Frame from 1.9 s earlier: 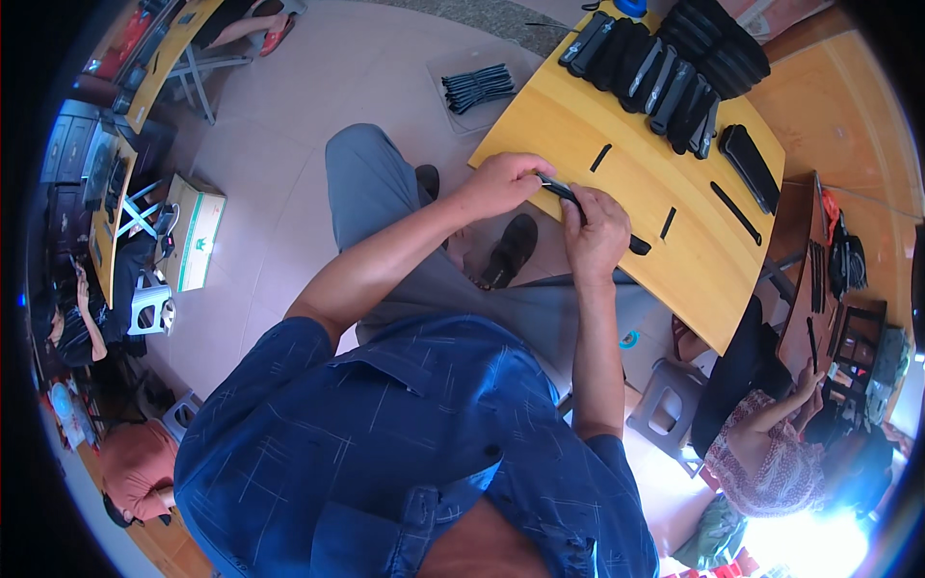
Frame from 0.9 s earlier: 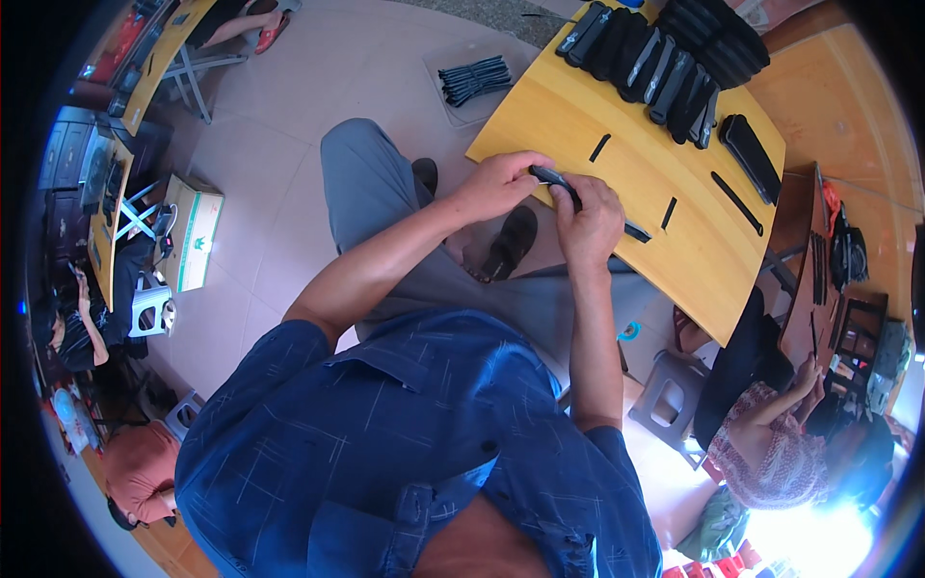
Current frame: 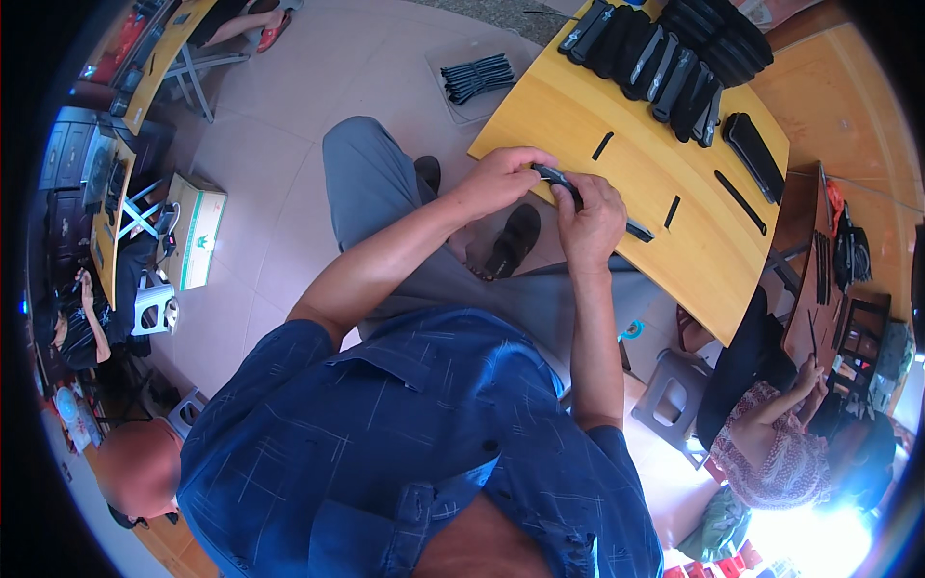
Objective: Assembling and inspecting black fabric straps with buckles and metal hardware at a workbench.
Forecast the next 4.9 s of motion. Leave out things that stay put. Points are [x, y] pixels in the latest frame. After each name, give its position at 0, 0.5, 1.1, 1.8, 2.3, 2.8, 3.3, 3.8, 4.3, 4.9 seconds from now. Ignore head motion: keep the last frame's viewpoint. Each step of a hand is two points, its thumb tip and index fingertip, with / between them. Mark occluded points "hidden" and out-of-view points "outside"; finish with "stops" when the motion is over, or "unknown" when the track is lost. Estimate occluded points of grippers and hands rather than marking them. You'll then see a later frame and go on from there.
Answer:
stack of black hook-and-loop straps: [585, 195] [587, 195] [590, 196] [606, 245] [613, 251] [615, 248] [619, 248] [618, 246] [623, 242] [615, 248]
thin metal pick tool: hidden hidden hidden hidden [560, 223] [563, 224] [568, 225] [572, 226] [571, 240] [549, 325]
left hand: [537, 178]/[555, 166] [532, 168]/[542, 156] [526, 169]/[539, 163] [545, 217]/[561, 213] [549, 218]/[566, 207] [552, 213]/[566, 204] [555, 220]/[572, 212] [563, 222]/[572, 223] [566, 233]/[578, 235] [539, 335]/[529, 315]
right hand: [559, 187]/[570, 178] [560, 186]/[569, 180] [560, 188]/[568, 183] [574, 231]/[556, 222] [591, 233]/[584, 226] [587, 228]/[583, 220] [573, 225]/[571, 217] [579, 233]/[562, 230] [569, 247]/[563, 235] [554, 321]/[542, 322]

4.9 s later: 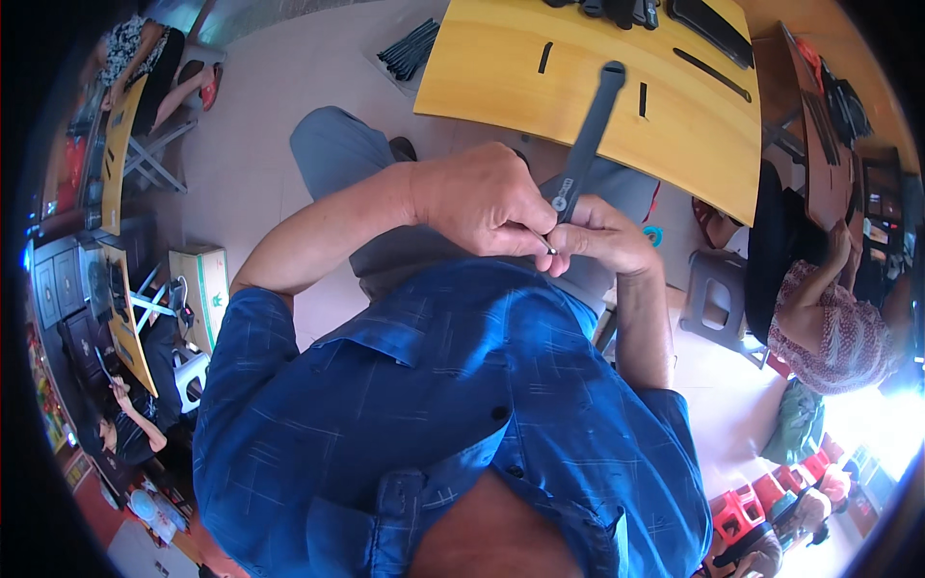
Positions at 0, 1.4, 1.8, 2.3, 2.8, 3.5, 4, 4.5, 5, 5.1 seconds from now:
stack of black hook-and-loop straps: [587, 144] [604, 182] [643, 199] [709, 290] [663, 257] [681, 240] [702, 222] [608, 140] [550, 108] [550, 109]
black strap with buckle: hidden hidden [648, 267] [508, 146] [704, 90] [728, 108] [725, 97] stops
thin metal pick tool: [545, 244] [581, 207] hidden hidden hidden hidden hidden hidden hidden [468, 103]
left hand: [539, 258]/[520, 240] [604, 232]/[580, 229] [650, 241]/[636, 259] [445, 190]/[391, 160] [685, 92]/[667, 75] [694, 113]/[680, 99] [676, 151]/[693, 130] [541, 142]/[554, 121] [490, 116]/[490, 102] [480, 109]/[479, 99]
right hand: [551, 240]/[541, 247] [605, 254]/[601, 259] [655, 243]/[653, 232] [693, 312]/[693, 303] [624, 282]/[614, 280] [635, 257]/[621, 251] [654, 218]/[634, 203] [557, 139]/[533, 141] [519, 113]/[525, 98] [519, 112]/[524, 100]

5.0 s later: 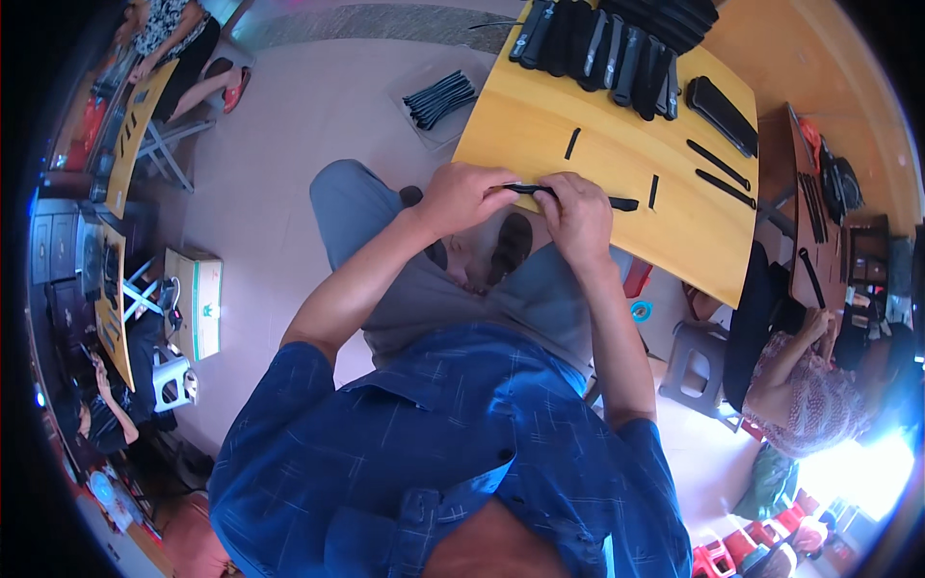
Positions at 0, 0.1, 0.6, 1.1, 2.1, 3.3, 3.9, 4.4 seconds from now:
left hand: [514, 196]/[516, 181] [506, 187]/[505, 176] [509, 190]/[510, 182] [516, 192]/[520, 180] [516, 197]/[523, 179] [506, 189]/[513, 176] [505, 187]/[515, 176] [502, 180]/[514, 172]

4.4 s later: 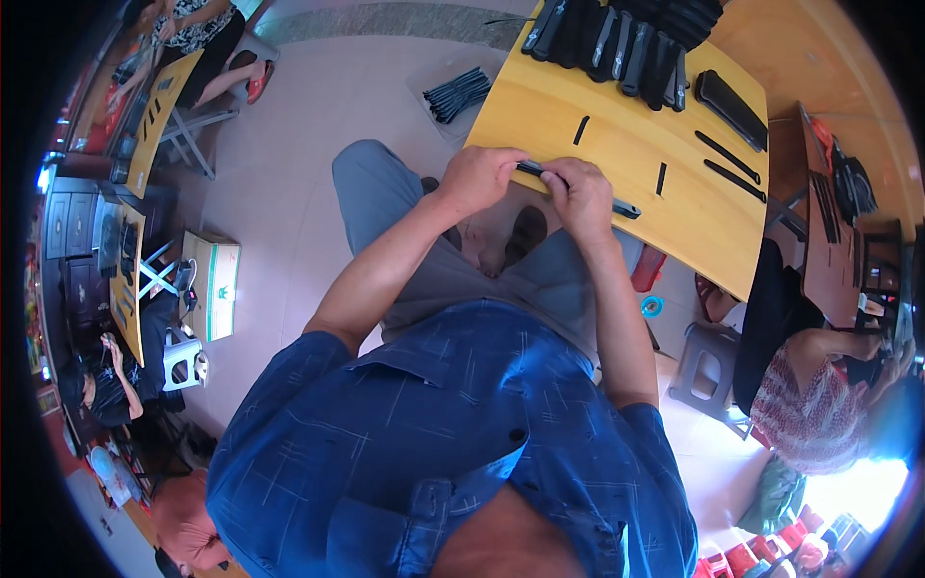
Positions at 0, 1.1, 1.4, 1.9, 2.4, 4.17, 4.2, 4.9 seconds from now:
stack of black hook-and-loop straps: [578, 186] [634, 206] [628, 189] [615, 162] [576, 151] [581, 156] stops
black strap with buckle: hidden hidden hidden hidden hidden [532, 222] [541, 233] [717, 237]
thin metal pick tool: hidden hidden [552, 199] [536, 198] [542, 236] hidden hidden [603, 211]
left hand: [514, 164]/[526, 157] [546, 197]/[564, 191] [539, 196]/[557, 193] [548, 220]/[556, 196] [532, 244]/[519, 235] [502, 202]/[465, 198] [514, 219]/[478, 209] [611, 227]/[595, 227]
right hand: [547, 174]/[547, 169] [562, 199]/[551, 202] [550, 203]/[543, 209] [556, 205]/[544, 214] [542, 233]/[531, 245] [577, 239]/[581, 191] [562, 256]/[560, 199] [728, 251]/[726, 247]

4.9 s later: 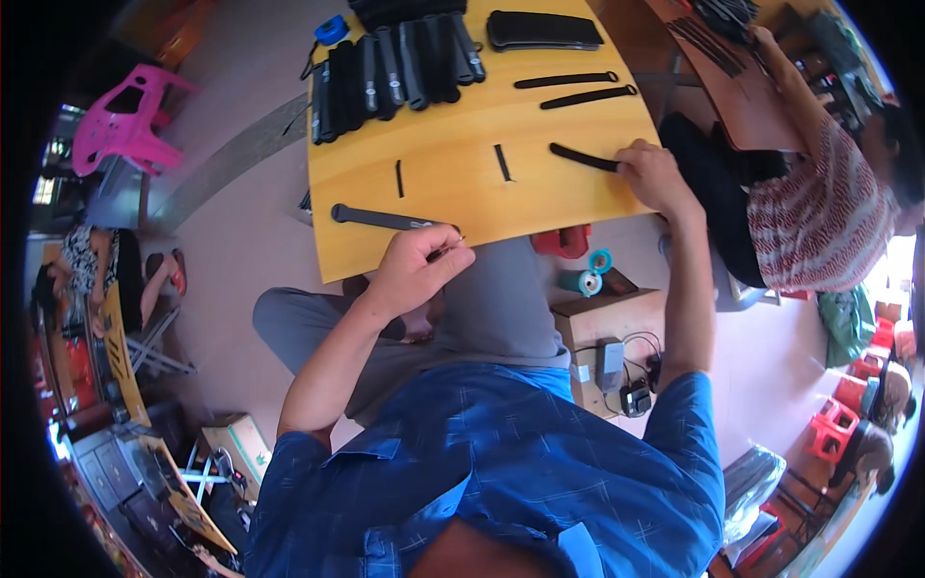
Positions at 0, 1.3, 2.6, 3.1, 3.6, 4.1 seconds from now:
stack of black hook-and-loop straps: [395, 221] [414, 230] [416, 254] [425, 228] [432, 233] [430, 234]
black strap with buckle: [601, 163] [590, 115] stops
thin metal pick tool: [451, 244] [378, 243] [352, 247] [357, 251] [374, 254] [381, 246]
left hand: [467, 254]/[456, 262] [387, 252]/[385, 232] [363, 248]/[374, 265] [358, 254]/[356, 246] [378, 253]/[377, 248] [381, 252]/[383, 238]
right hand: [622, 167]/[619, 163] [572, 185]/[569, 171] [406, 269]/[399, 250] [404, 236]/[400, 228] [407, 248]/[400, 238] [406, 244]/[400, 235]

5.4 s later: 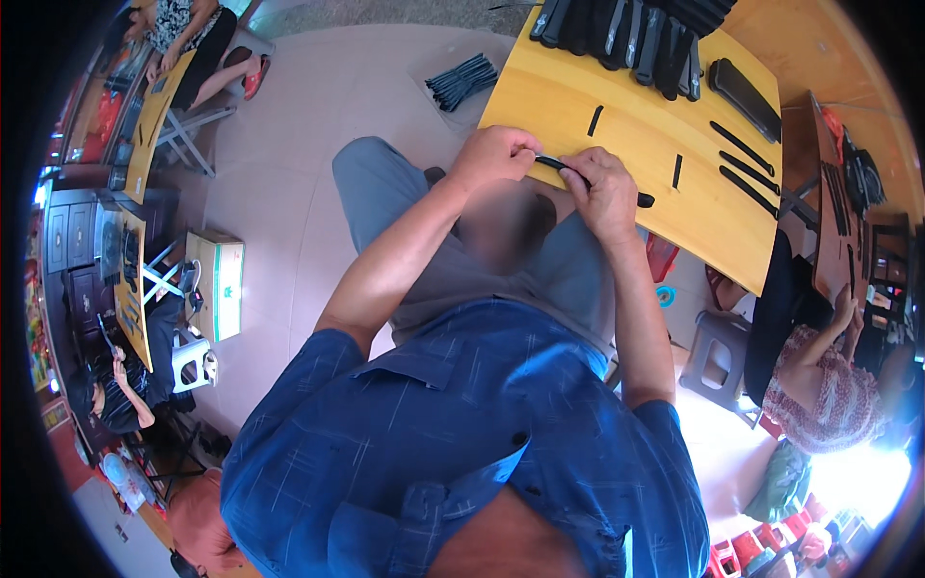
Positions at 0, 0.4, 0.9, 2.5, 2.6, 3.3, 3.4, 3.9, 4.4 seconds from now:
stack of black hook-and-loop straps: [593, 178] [590, 173] [585, 173] [645, 183] [644, 183] [636, 176] [636, 176] [625, 167] [620, 165]
thin metal pick tool: hidden hidden hidden hidden hidden [532, 191] [530, 192] [550, 201] [536, 197]
left hand: [529, 153]/[536, 150] [521, 149]/[528, 146] [515, 150]/[523, 147] [556, 190]/[570, 186] [555, 191]/[569, 187] [545, 191]/[559, 189] [542, 190]/[556, 189] [543, 198]/[556, 199] [565, 229]/[563, 207]
right hand: [565, 173]/[566, 162] [549, 164]/[553, 154] [547, 165]/[551, 155] [565, 190]/[550, 190] [564, 192]/[549, 192] [555, 196]/[544, 196] [554, 198]/[543, 196] [555, 213]/[540, 205] [568, 211]/[551, 213]

